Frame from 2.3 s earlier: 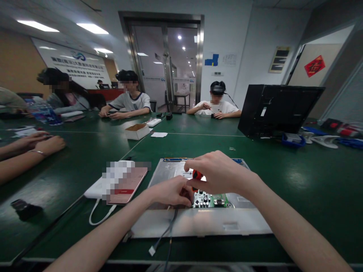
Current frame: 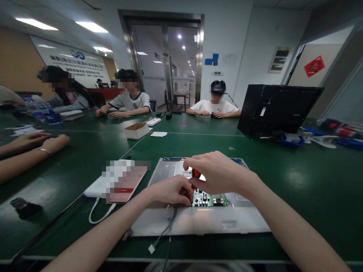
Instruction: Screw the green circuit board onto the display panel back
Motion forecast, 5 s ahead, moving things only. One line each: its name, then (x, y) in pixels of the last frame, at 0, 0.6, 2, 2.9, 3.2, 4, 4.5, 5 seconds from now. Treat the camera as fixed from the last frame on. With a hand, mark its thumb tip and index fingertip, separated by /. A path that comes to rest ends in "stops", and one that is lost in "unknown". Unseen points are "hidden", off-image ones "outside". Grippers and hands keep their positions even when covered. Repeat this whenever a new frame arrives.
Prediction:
right hand: (192, 179)/(186, 174) (193, 181)/(191, 177) (192, 179)/(187, 174) (191, 179)/(188, 175) (194, 182)/(185, 177) (191, 181)/(191, 180) (194, 181)/(186, 178) (195, 186)/(186, 178)

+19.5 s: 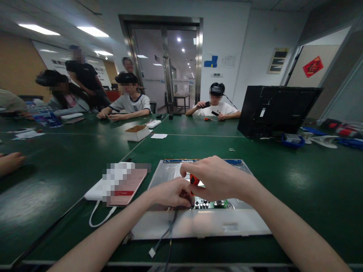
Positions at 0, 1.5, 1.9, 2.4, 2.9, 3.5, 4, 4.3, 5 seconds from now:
right hand: (190, 187)/(183, 179) (188, 183)/(192, 180) (192, 187)/(186, 179) (191, 183)/(187, 176) (188, 181)/(189, 178) (188, 182)/(193, 180) (190, 186)/(191, 182) (193, 184)/(186, 179) (190, 183)/(188, 179)

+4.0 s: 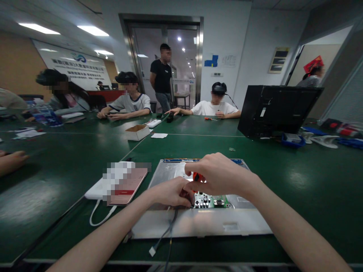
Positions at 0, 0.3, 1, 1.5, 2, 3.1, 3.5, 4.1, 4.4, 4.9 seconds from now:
right hand: (190, 185)/(191, 181) (193, 183)/(186, 178) (190, 182)/(188, 178) (191, 184)/(192, 179) (192, 188)/(186, 178) (190, 181)/(191, 180) (193, 186)/(184, 177) (192, 184)/(186, 178) (189, 186)/(189, 182) (193, 187)/(184, 179)

